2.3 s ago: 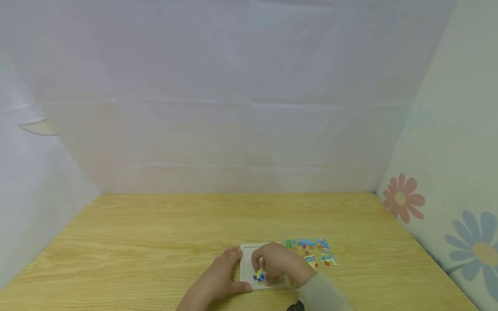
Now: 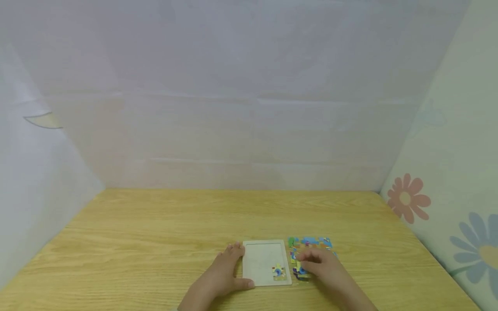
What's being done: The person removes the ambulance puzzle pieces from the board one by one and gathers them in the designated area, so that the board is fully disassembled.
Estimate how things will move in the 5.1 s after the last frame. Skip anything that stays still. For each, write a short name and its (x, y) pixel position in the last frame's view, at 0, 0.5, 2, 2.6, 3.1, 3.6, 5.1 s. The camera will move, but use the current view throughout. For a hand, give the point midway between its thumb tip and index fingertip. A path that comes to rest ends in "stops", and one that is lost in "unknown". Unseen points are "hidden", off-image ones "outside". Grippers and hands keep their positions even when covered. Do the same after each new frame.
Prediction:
yellow puzzle piece with blue wheel: (301, 270) (312, 273) stops
right hand: (292, 261) (305, 262) (309, 269) (309, 264) (292, 259) (278, 267) (267, 272)

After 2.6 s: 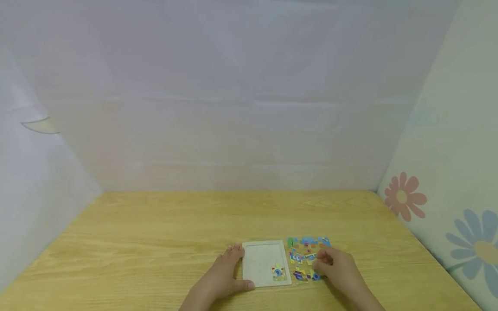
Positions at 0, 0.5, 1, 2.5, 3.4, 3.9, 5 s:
yellow corner puzzle piece with blue patch: (279, 273) (279, 273) (279, 273) (277, 272) (278, 273) (277, 268) (317, 270)
right hand: (308, 264) (291, 259) (277, 267) (267, 273) (267, 273) (270, 266) (308, 259)

